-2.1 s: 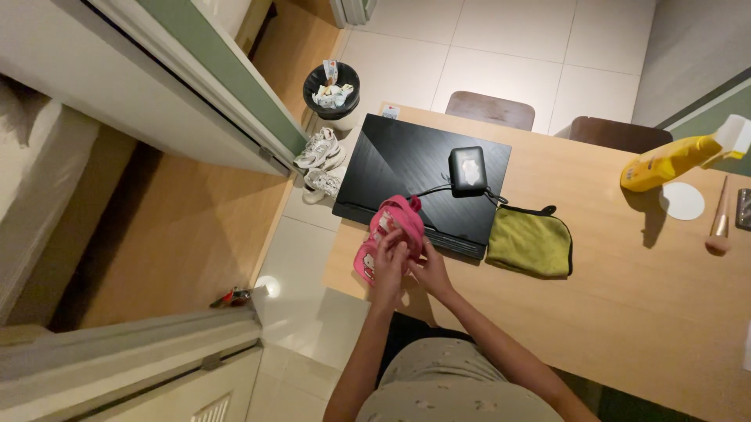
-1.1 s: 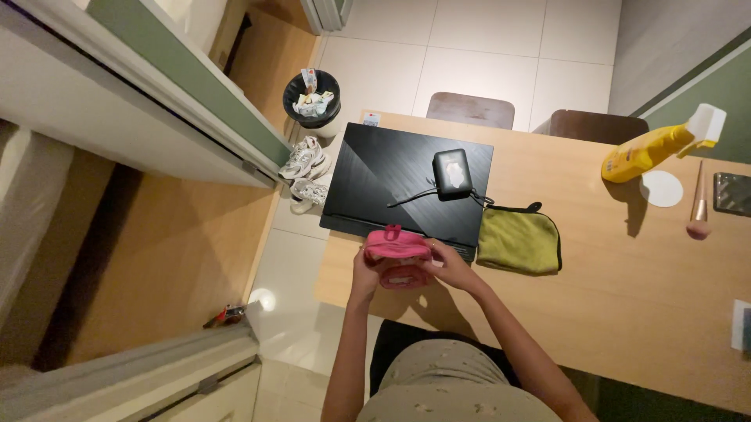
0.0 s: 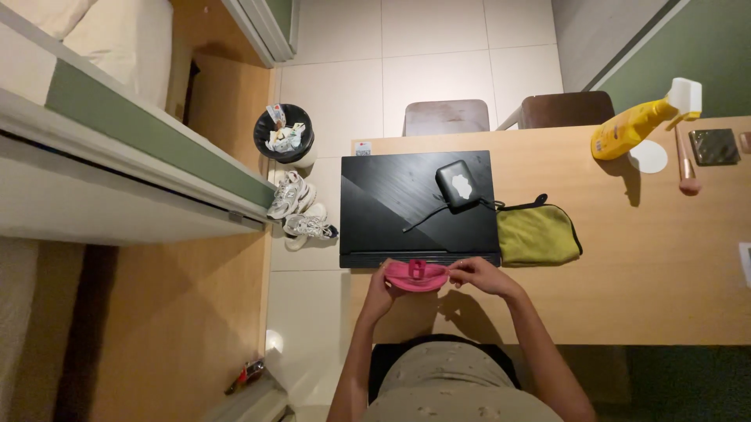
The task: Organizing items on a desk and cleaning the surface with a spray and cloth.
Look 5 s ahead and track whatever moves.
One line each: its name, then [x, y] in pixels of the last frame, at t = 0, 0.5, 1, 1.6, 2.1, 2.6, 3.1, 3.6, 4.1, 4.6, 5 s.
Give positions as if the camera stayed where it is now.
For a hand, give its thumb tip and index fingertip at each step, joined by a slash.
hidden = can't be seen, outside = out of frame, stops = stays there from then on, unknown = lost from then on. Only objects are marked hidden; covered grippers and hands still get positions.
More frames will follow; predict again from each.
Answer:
pink Hello Kitty pencil case: [417, 277] [410, 274] [405, 275] [408, 275] [410, 276] [402, 272] [395, 266] [392, 264] [394, 263] [395, 260] [385, 245]
left hand: [407, 283]/[405, 270] [396, 279]/[400, 268] [395, 285]/[391, 265] [405, 284]/[399, 259] [407, 285]/[401, 261] [399, 272]/[396, 256] [396, 266]/[395, 256] [399, 276]/[388, 242] [396, 253]/[393, 235] [388, 235]/[387, 232] [382, 226]/[379, 222]
right hand: [451, 275]/[446, 276] [447, 267]/[446, 274] [443, 263]/[441, 270] [446, 259]/[444, 267] [444, 259]/[445, 266] [431, 256]/[436, 260] [408, 256]/[416, 257] [405, 265]/[406, 250] [405, 263]/[403, 247] [395, 259]/[395, 241] [390, 249]/[392, 233]

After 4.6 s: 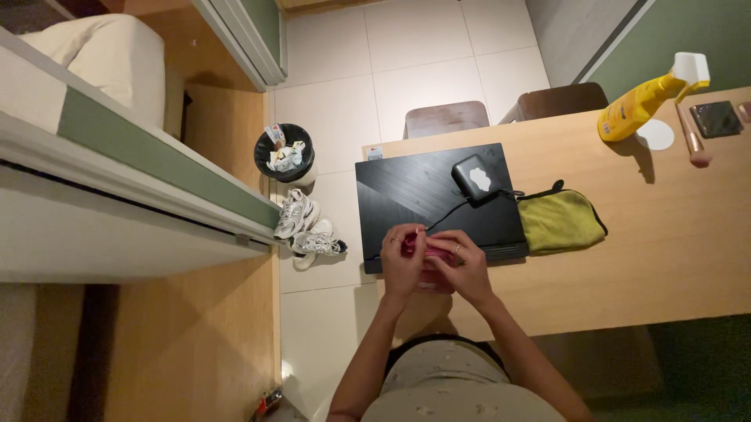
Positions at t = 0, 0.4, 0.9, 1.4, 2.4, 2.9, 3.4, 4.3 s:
pink Hello Kitty pencil case: [431, 258] [420, 243] [421, 235] [420, 237] [417, 238] [421, 239] [429, 239] [437, 299]
left hand: [421, 233]/[419, 230] [417, 224]/[412, 220] [406, 215]/[402, 210] [378, 215]/[382, 215] [385, 217]/[385, 220] [394, 222]/[392, 227] [424, 251]/[410, 215] [456, 307]/[455, 270]
right hand: [430, 258]/[429, 239] [424, 247]/[426, 230] [433, 239]/[431, 227] [439, 244]/[441, 234] [416, 240]/[411, 225] [417, 247]/[415, 232] [429, 248]/[424, 227] [474, 276]/[477, 270]

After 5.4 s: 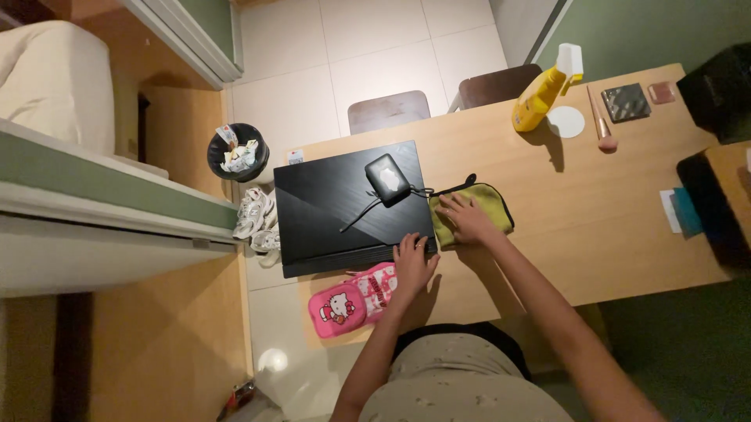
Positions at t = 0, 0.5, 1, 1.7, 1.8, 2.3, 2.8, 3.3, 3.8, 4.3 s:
green cleaning cloth: [472, 215] [484, 227] [480, 245] [478, 252] [478, 252] [523, 239] [603, 216] [609, 211] stops
left hand: [437, 257]/[424, 237] [462, 256]/[454, 241] [461, 266]/[456, 251] [452, 283]/[453, 258] [451, 281]/[453, 258] [496, 258]/[496, 245] [575, 235]/[575, 222] [552, 223]/[551, 215] [446, 223]/[432, 218] [426, 231]/[415, 224]
right hand: [456, 231]/[438, 208] [453, 239]/[456, 210] [465, 250]/[471, 219] [456, 257]/[458, 232] [455, 257]/[457, 232] [497, 244]/[500, 218] [575, 220]/[582, 195] [560, 214]/[554, 201] [470, 215]/[465, 212] [389, 196]/[398, 159]

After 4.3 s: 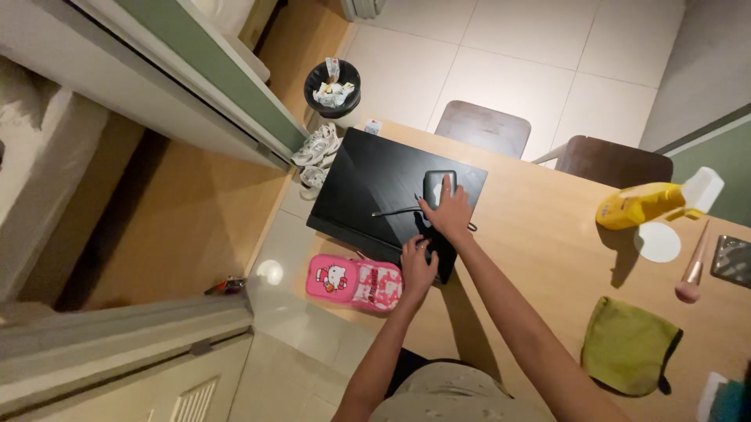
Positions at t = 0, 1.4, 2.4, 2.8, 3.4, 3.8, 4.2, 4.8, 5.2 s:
black power bank with white sticker and cable: [439, 191] [467, 242] [487, 272] [490, 272] [492, 282] [493, 281] [492, 280] [498, 283] [496, 287]
left hand: [434, 252]/[427, 240] [466, 238]/[463, 221] [489, 272]/[489, 245] [496, 278]/[493, 247] [500, 292]/[493, 255] [502, 299]/[491, 257] [500, 299]/[499, 264] [510, 304]/[500, 256] [506, 309]/[501, 266]
right hand: [420, 201]/[449, 174] [480, 239]/[479, 222] [498, 241]/[496, 240] [503, 251]/[502, 245] [502, 263]/[499, 261] [504, 269]/[503, 239] [502, 269]/[504, 234] [517, 271]/[518, 269] [511, 275]/[514, 276]

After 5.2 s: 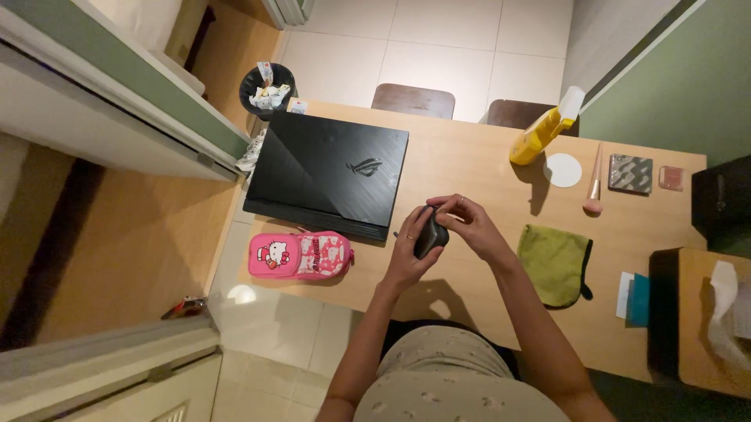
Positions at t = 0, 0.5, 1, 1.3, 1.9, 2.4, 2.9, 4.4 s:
black power bank with white sticker and cable: [431, 232] [432, 234] [433, 230] [433, 227] [412, 218] [421, 224] [429, 231] [438, 235]
left hand: [441, 249]/[428, 209] [441, 250]/[428, 211] [443, 246]/[428, 207] [443, 240]/[426, 198] [383, 206]/[397, 185] [419, 223]/[417, 197] [435, 240]/[429, 206] [446, 254]/[442, 216]
right hand: [440, 217]/[443, 217] [439, 219]/[435, 195] [439, 214]/[438, 184] [444, 207]/[434, 189] [442, 224]/[435, 211] [434, 193]/[427, 189] [440, 209]/[441, 206] [441, 221]/[424, 193]

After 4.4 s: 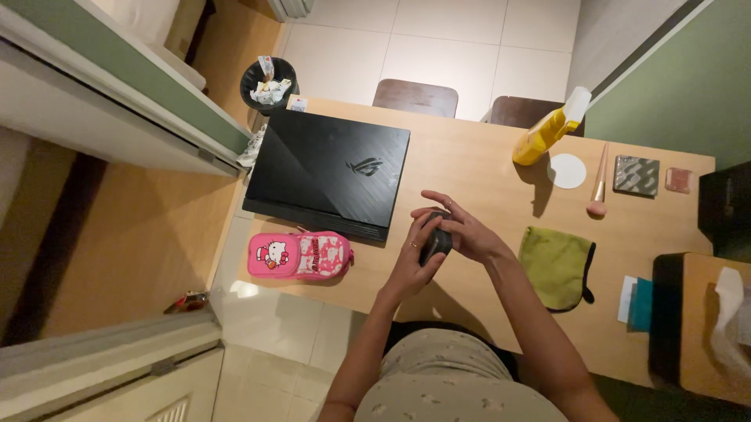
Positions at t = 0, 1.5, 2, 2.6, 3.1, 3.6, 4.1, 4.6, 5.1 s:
black power bank with white sticker and cable: [435, 238] [444, 228] [478, 224] [519, 189] [525, 188] [521, 197] stops
left hand: [444, 255]/[440, 218] [424, 209]/[439, 212] [467, 213]/[459, 202] [503, 189]/[500, 173] [509, 189]/[505, 175] [451, 187]/[439, 171] [360, 205]/[340, 194] [354, 210]/[338, 199] [345, 211]/[324, 207]
right hand: [439, 222]/[423, 193] [439, 240]/[456, 215] [465, 234]/[499, 215] [506, 187]/[549, 177] [508, 187]/[552, 177] [473, 186]/[499, 155] [384, 204]/[384, 175] [383, 203]/[384, 178] [368, 166]/[381, 136]

